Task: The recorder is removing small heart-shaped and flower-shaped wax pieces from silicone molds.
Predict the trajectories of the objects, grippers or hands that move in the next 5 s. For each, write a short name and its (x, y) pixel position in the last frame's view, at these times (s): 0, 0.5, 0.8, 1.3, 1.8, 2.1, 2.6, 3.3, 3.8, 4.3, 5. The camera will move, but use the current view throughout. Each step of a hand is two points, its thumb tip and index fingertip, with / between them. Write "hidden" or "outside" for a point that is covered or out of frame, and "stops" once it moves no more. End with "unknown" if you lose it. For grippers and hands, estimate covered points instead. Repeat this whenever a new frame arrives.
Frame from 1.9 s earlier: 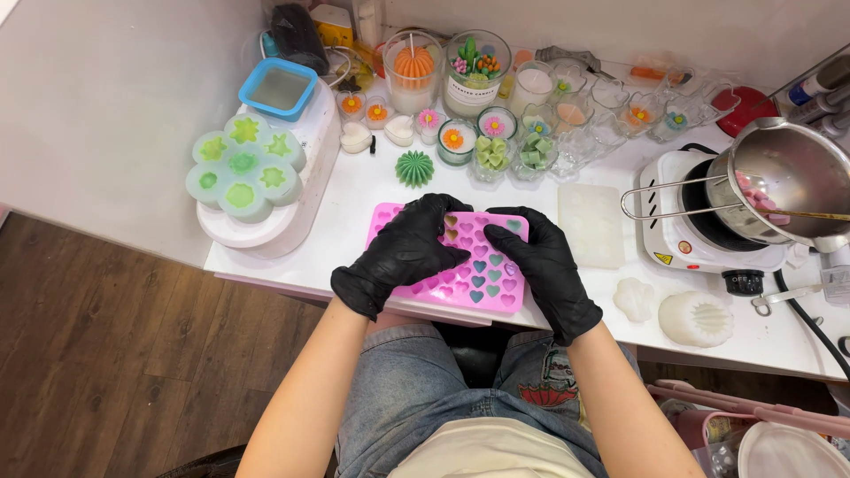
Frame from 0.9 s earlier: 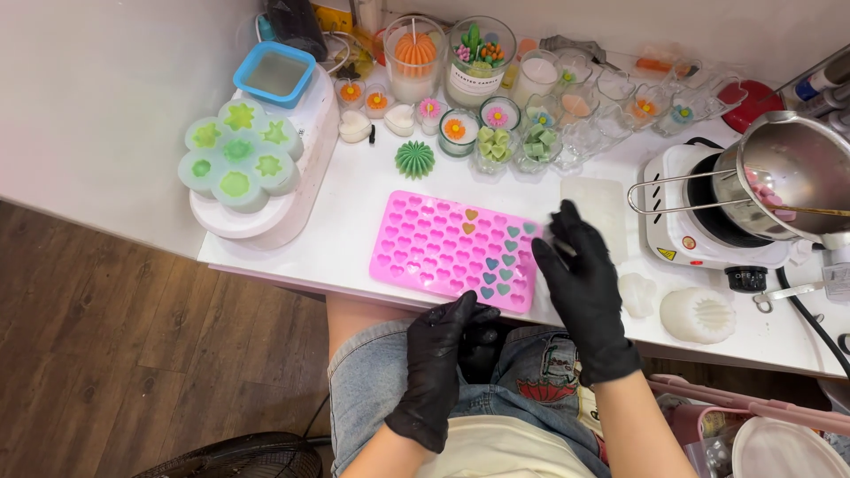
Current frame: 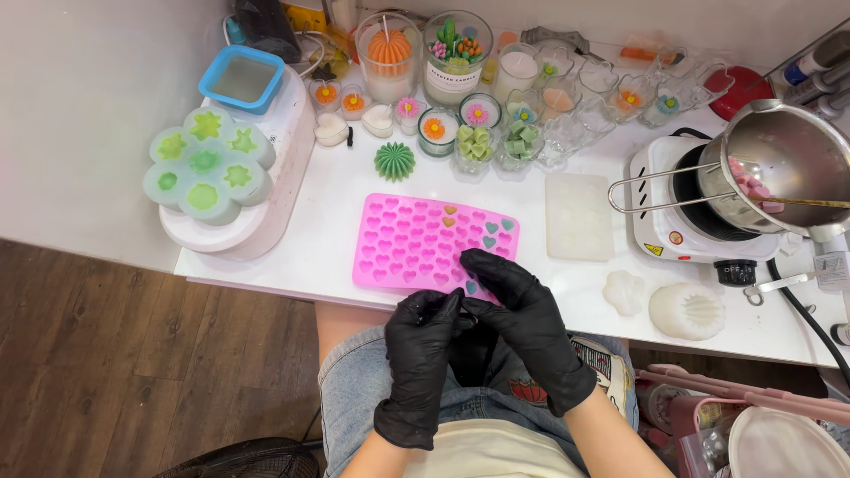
blue wax heart: (471, 287) (499, 263) (563, 170) (559, 138) (559, 138) (559, 138) hidden hidden hidden hidden hidden
blue wax heart: hidden hidden (464, 270) (471, 259) (487, 258) (518, 232) (560, 143) hidden hidden hidden hidden
blue wax heart: hidden hidden (468, 255) (473, 244) (470, 247) (469, 249) (466, 252) (470, 256) (478, 264) (481, 251) (506, 242)
gold wax heart: (450, 210) (451, 208) (449, 204) (451, 198) (455, 194) (458, 194) (451, 204) (462, 203) (460, 203) (463, 202) (466, 209)
left hand: (460, 301)/(459, 305) (465, 294)/(458, 303) (462, 297)/(452, 297) (461, 284)/(452, 283) (466, 283)/(457, 287) (469, 280)/(455, 252) (447, 283)/(441, 284) (440, 285)/(437, 270) (441, 283)/(440, 274) (443, 283)/(440, 266) (434, 301)/(443, 291)
right hand: (469, 309)/(470, 259) (489, 274)/(477, 256) (548, 184)/(547, 159) (532, 191)/(537, 156) (476, 277)/(480, 232) (502, 244)/(488, 229) (555, 146)/(566, 117) (484, 291)/(461, 266) (468, 296)/(453, 276) (469, 270)/(475, 232) (509, 236)/(487, 232)

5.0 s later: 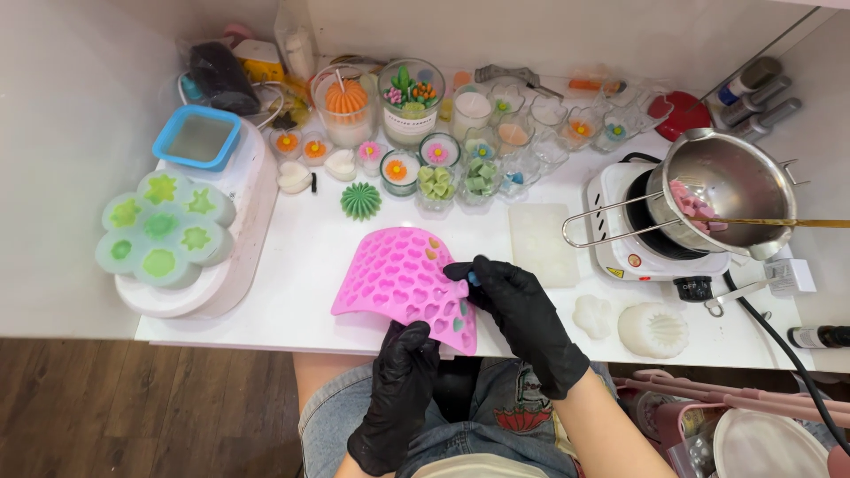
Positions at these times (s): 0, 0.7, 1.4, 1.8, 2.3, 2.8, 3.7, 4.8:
pink silicone heart mold: (405, 281) (408, 277) (395, 282) (400, 285) (407, 285) (416, 290) (402, 284) (414, 296)
teal wax heart: (458, 324) (442, 324) hidden hidden (477, 315) hidden hidden hidden
gold wax heart: (434, 243) (435, 239) (428, 254) (427, 260) (427, 261) (435, 255) (431, 250) (426, 253)
gold wax heart: (430, 255) (430, 250) (422, 267) (422, 273) (422, 272) (432, 267) (427, 261) (423, 264)
left hand: (410, 340)/(419, 328) (425, 305)/(417, 282) (436, 328)/(431, 308) (435, 352)/(433, 348) (456, 331)/(459, 330) (453, 339)/(442, 325) (435, 316)/(425, 292) (441, 332)/(424, 299)
right hand: (476, 272)/(455, 268) (499, 231)/(491, 212) (474, 302)/(455, 284) (441, 350)/(435, 313) (457, 326)/(448, 299) (569, 171)/(571, 143) (447, 332)/(449, 277) (520, 263)/(496, 243)

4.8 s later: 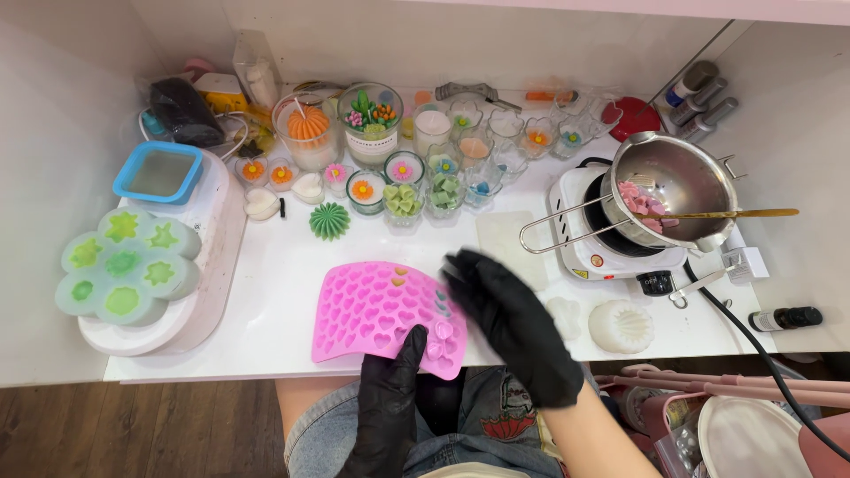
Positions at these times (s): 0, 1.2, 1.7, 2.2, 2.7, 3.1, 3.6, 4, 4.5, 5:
teal wax heart: (442, 304) hidden (439, 298) (444, 309) (445, 309) (453, 308) (513, 171) hidden hidden hidden
gold wax heart: (400, 271) (390, 268) (397, 268) (406, 273) (402, 275) (402, 282) (402, 275) (410, 267) (414, 269) (418, 276)
gold wax heart: (397, 281) (390, 281) (397, 282) (403, 288) (399, 288) (400, 296) (399, 289) (407, 283) (409, 285) (413, 291)
left hand: (418, 348)/(400, 316) (417, 330)/(410, 310) (425, 342)/(418, 316) (427, 335)/(417, 308) (418, 331)/(411, 309) (429, 345)/(424, 317) (428, 339)/(425, 311) (422, 331)/(417, 304) (426, 336)/(419, 309) (408, 350)/(418, 335)
right hand: (490, 275)/(467, 256) (437, 328)/(431, 281) (497, 250)/(493, 223) (520, 169)/(533, 129) (441, 323)/(438, 290) (438, 322)/(439, 287) (514, 188)/(511, 177) (514, 174)/(524, 141) (450, 307)/(452, 271) (461, 296)/(455, 273)

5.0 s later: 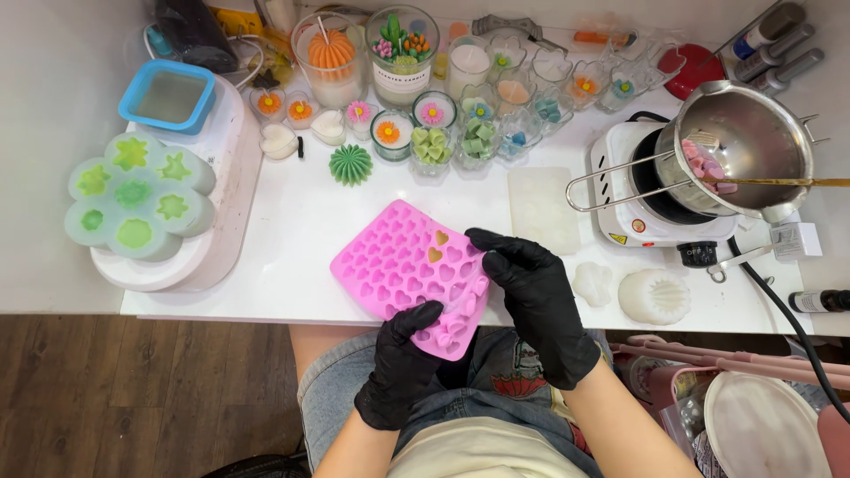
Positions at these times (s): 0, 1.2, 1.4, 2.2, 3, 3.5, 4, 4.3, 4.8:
pink silicone heart mold: (414, 275) (408, 273) (404, 277) (410, 280) (416, 284) (426, 284) (435, 281) (441, 279) (454, 276)
teal wax heart: hidden (484, 253) (481, 250) (489, 256) (494, 258) (493, 258) (496, 258) (496, 221) hidden
gold wax heart: (441, 238) (421, 234) (414, 236) (426, 239) hidden hidden hidden hidden (469, 233)
gold wax heart: (434, 254) (415, 244) (410, 247) (419, 252) hidden hidden hidden hidden (465, 246)
left hand: (424, 314)/(436, 299) (428, 296)/(429, 269) (436, 297)/(432, 271) (435, 308)/(431, 282) (495, 284)/(489, 241) (503, 280)/(497, 245) (507, 265)/(509, 245) (507, 236)/(504, 214) (581, 115)/(580, 72)
right hand: (486, 263)/(481, 238) (557, 134)/(551, 104) (496, 252)/(500, 220) (480, 283)/(485, 237) (499, 285)/(497, 268) (498, 287)/(498, 269) (503, 280)/(503, 261) (509, 265)/(510, 246) (512, 260)/(511, 241)

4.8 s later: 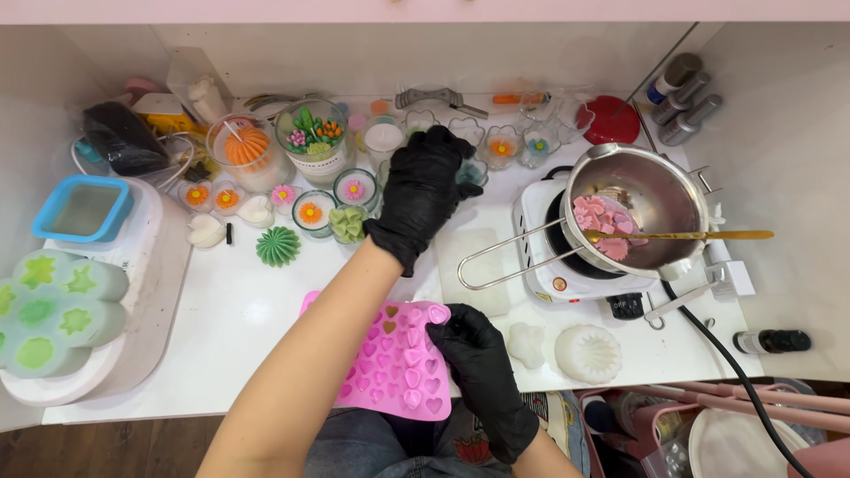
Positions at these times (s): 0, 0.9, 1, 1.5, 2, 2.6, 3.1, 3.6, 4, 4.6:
pink silicone heart mold: (379, 358) (352, 363) (351, 363) (361, 346) (365, 329) stops
left hand: (478, 191)/(468, 153) (390, 325)/(387, 312) (390, 324)/(384, 311) (403, 318)/(395, 301) (399, 296)/(398, 276) (399, 286)/(410, 266) (399, 273)/(396, 252) (409, 301)/(401, 273) (406, 297)/(397, 275) (400, 286)/(393, 269)
right hand: (436, 335)/(436, 314) (422, 329)/(430, 323) (415, 325)/(429, 315) (421, 316)/(429, 299) (417, 295)/(420, 275) (414, 287)/(421, 275) (431, 312)/(425, 285) (437, 314)/(437, 291) (421, 315)/(442, 285) (423, 325)/(423, 293)

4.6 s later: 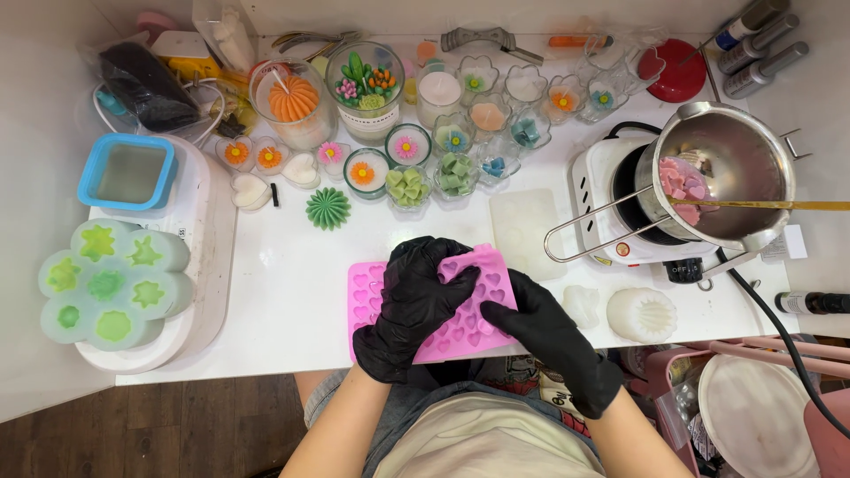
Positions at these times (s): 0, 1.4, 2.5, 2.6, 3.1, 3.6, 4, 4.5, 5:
pink silicone heart mold: (433, 307) (433, 307) (415, 318) (414, 318) (418, 330) (417, 333) (422, 335) (427, 329) (428, 341)
gold wax heart: hidden hidden (419, 273) (420, 273) (438, 281) (447, 273) (440, 282) (457, 281) (474, 280)
gold wax heart: hidden hidden (421, 289) (422, 288) hidden hidden hidden (425, 294) (459, 291)
left hand: (474, 272)/(466, 255) (473, 278)/(458, 219) (386, 283)/(379, 257) (404, 275)/(395, 255) (428, 273)/(416, 278) (426, 269)/(419, 267) (428, 267)/(423, 266) (412, 271)/(400, 275) (428, 263)/(420, 274)
right hand: (490, 308)/(484, 273) (500, 329)/(496, 292) (474, 305)/(475, 277) (453, 306)/(452, 269) (427, 292)/(435, 264) (442, 284)/(445, 269) (431, 289)/(435, 274) (471, 270)/(466, 252) (437, 308)/(452, 266)

